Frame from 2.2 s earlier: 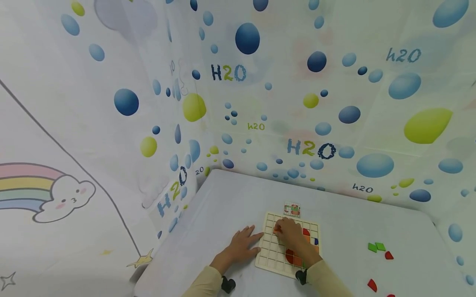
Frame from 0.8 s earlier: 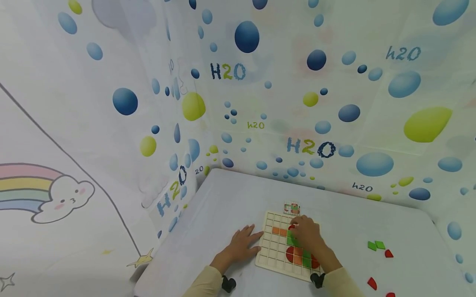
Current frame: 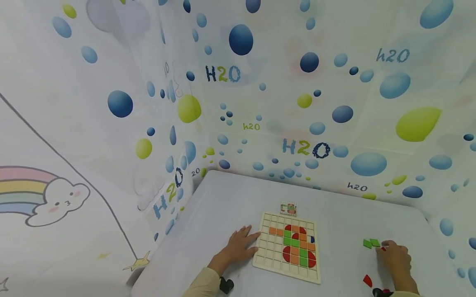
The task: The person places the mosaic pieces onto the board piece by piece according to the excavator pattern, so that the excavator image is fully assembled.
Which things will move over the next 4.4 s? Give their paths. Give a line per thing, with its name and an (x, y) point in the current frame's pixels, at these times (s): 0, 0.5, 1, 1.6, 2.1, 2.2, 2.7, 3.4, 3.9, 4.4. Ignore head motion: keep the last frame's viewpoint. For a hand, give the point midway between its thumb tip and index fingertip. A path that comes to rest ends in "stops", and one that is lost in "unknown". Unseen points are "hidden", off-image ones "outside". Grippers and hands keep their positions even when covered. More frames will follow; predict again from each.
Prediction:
red quarter-circle tile: (383, 249) (373, 249) (363, 249) (335, 236) (312, 221) (305, 221) (275, 223) (266, 228) stops

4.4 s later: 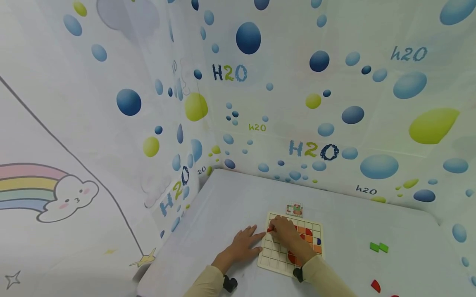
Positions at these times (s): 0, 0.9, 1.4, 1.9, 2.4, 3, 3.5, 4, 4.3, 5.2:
green square tile: (384, 247) (384, 247) (383, 248) (383, 248) (373, 251) (338, 242) (294, 232) (270, 234) stops
right hand: (264, 232) (331, 222) (376, 242) (377, 247) (368, 253) (331, 241) (288, 231) (264, 235) stops

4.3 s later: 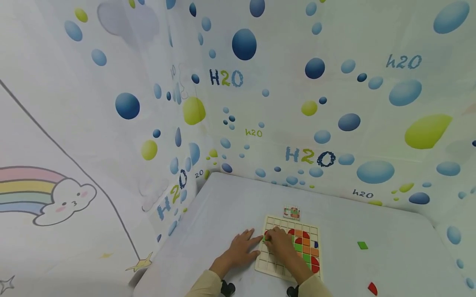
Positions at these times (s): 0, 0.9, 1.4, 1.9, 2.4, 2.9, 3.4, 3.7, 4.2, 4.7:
green square tile: (363, 245) (363, 245) (363, 245) (363, 245) (362, 245) (344, 240) (317, 232) (288, 235) (266, 246) (265, 247)
right hand: (260, 241) (261, 240) (308, 225) unknown

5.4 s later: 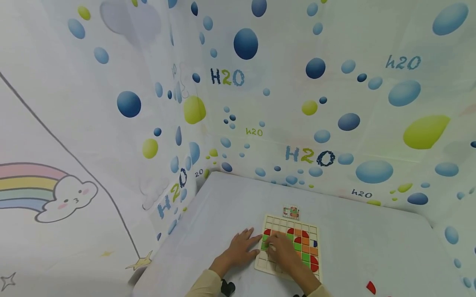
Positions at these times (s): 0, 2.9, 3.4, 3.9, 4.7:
red quarter-circle tile: (371, 287) hidden hidden (347, 276) (303, 240)

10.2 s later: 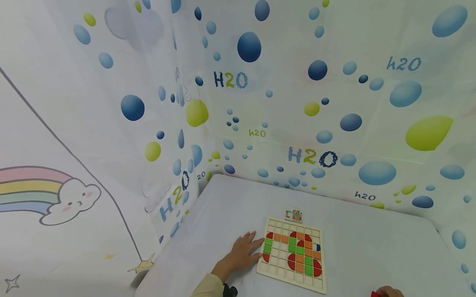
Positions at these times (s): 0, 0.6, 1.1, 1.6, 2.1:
red quarter-circle tile: hidden (347, 278) (323, 263) (282, 253) hidden

